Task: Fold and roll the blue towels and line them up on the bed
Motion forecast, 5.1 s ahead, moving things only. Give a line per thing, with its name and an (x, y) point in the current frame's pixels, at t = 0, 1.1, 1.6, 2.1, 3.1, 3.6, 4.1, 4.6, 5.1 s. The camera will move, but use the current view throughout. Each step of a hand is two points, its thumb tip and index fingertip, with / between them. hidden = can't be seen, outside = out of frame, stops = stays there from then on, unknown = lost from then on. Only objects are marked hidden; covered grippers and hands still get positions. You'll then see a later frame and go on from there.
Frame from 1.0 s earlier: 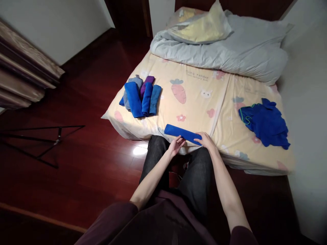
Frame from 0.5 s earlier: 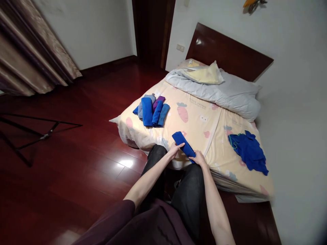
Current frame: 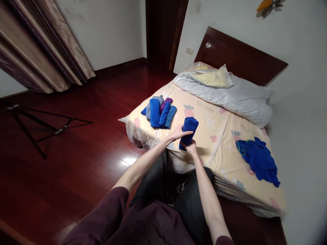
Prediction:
rolled blue towel: (188, 132) (181, 116) (180, 115) (182, 112) (178, 115) (171, 112) (172, 115) stops
long blue towel: hidden hidden hidden hidden hidden hidden hidden (259, 160) (253, 170)
left hand: (194, 133)/(191, 129) (184, 121)/(181, 116) (183, 120)/(180, 115) (180, 110)/(172, 99) (182, 121)/(182, 118) (174, 117)/(174, 114) (178, 175)/(184, 171) (170, 186)/(171, 188) (179, 198)/(183, 197)
right hand: (180, 142)/(185, 139) (171, 126)/(176, 122) (170, 123)/(177, 119) (176, 125)/(188, 120) (169, 136)/(173, 129) (160, 136)/(163, 128) (230, 166)/(230, 163) (245, 168)/(245, 165) (231, 181)/(225, 177)

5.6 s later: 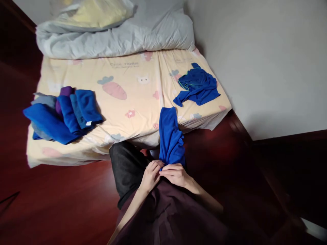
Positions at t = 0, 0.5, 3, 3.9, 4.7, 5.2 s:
long blue towel: (171, 138) (152, 161) (110, 184) (127, 138) (135, 114) (134, 121)
left hand: (161, 170)/(164, 166) (133, 171)/(136, 170) outside (32, 115)/(26, 122) (76, 125)/(68, 128) (100, 145)/(103, 133)
right hand: (161, 174)/(158, 175) (128, 215)/(131, 216) (186, 127)/(189, 124) (193, 97)/(195, 98) (189, 116)/(188, 116) unknown

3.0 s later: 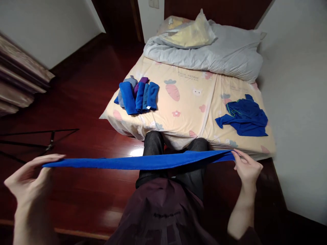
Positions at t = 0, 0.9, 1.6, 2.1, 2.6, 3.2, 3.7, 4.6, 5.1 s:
long blue towel: (146, 162) (168, 133) (179, 116) (174, 121) (174, 121) (186, 124) (185, 123) (189, 122) (188, 121)
heap of crumpled blue towels: (246, 116) (246, 116) (246, 116) (250, 115) (254, 115) stops
left hand: (62, 163)/(60, 159) (137, 91)/(132, 94) (144, 107)/(139, 107) (149, 128)/(154, 120) unknown
right hand: (233, 151)/(234, 149) (246, 127)/(247, 129) (227, 141)/(226, 140) unknown

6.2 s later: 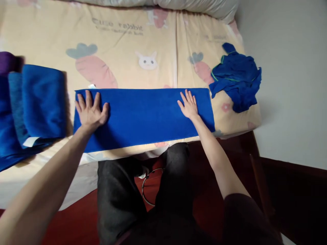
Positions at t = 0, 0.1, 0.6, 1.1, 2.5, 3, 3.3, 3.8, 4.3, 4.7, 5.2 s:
left hand: (109, 104)/(98, 93) (106, 102)/(94, 91) (120, 98)/(109, 84) (121, 104)/(113, 92) (102, 230)/(111, 214) (99, 174)/(93, 157) (95, 165)/(87, 148) (97, 166)/(84, 152) (79, 166)/(73, 153) (101, 106)/(91, 94) (97, 115)/(86, 104)
right hand: (178, 102)/(180, 93) (187, 98)/(190, 90) (176, 90)/(180, 81) (184, 97)/(186, 89) (202, 137)/(206, 129) (199, 143)/(202, 131) (201, 146)/(201, 131) (184, 125)/(186, 116) (155, 118)/(159, 109) stops

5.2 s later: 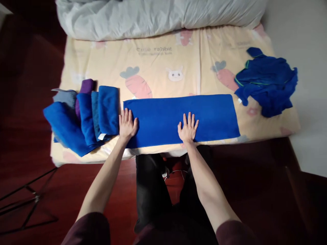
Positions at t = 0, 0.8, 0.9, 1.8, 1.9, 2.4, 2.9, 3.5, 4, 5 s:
left hand: (137, 119)/(130, 110) (136, 135)/(131, 124) (136, 135)/(131, 124) (144, 184)/(136, 172) (143, 186)/(135, 173) (149, 178)/(141, 164) (150, 174)/(141, 164) (150, 174)/(142, 163) (151, 172)/(143, 161) (148, 174)/(139, 163)
right hand: (180, 123)/(184, 114) (218, 130)/(221, 123) (242, 141)/(247, 136) (206, 175)/(214, 162) (206, 169)/(211, 156) (201, 120)/(202, 109) (219, 107)/(219, 100) (243, 136)/(246, 127) (200, 159)/(197, 153) (183, 144)/(182, 145)

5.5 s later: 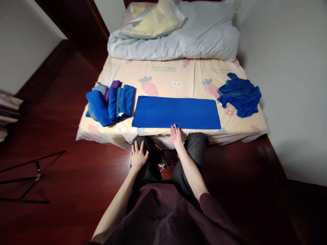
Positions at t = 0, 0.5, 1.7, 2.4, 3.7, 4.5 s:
left hand: (147, 151)/(142, 142) (147, 151)/(141, 142) (147, 150)/(142, 142) (150, 154)/(147, 150) (179, 99)/(178, 99) (178, 89)/(180, 89)
right hand: (178, 128)/(175, 126) (177, 128)/(175, 127) (178, 129)/(177, 129) (176, 129)/(176, 128) (177, 129)/(176, 130) (183, 127)/(181, 130)

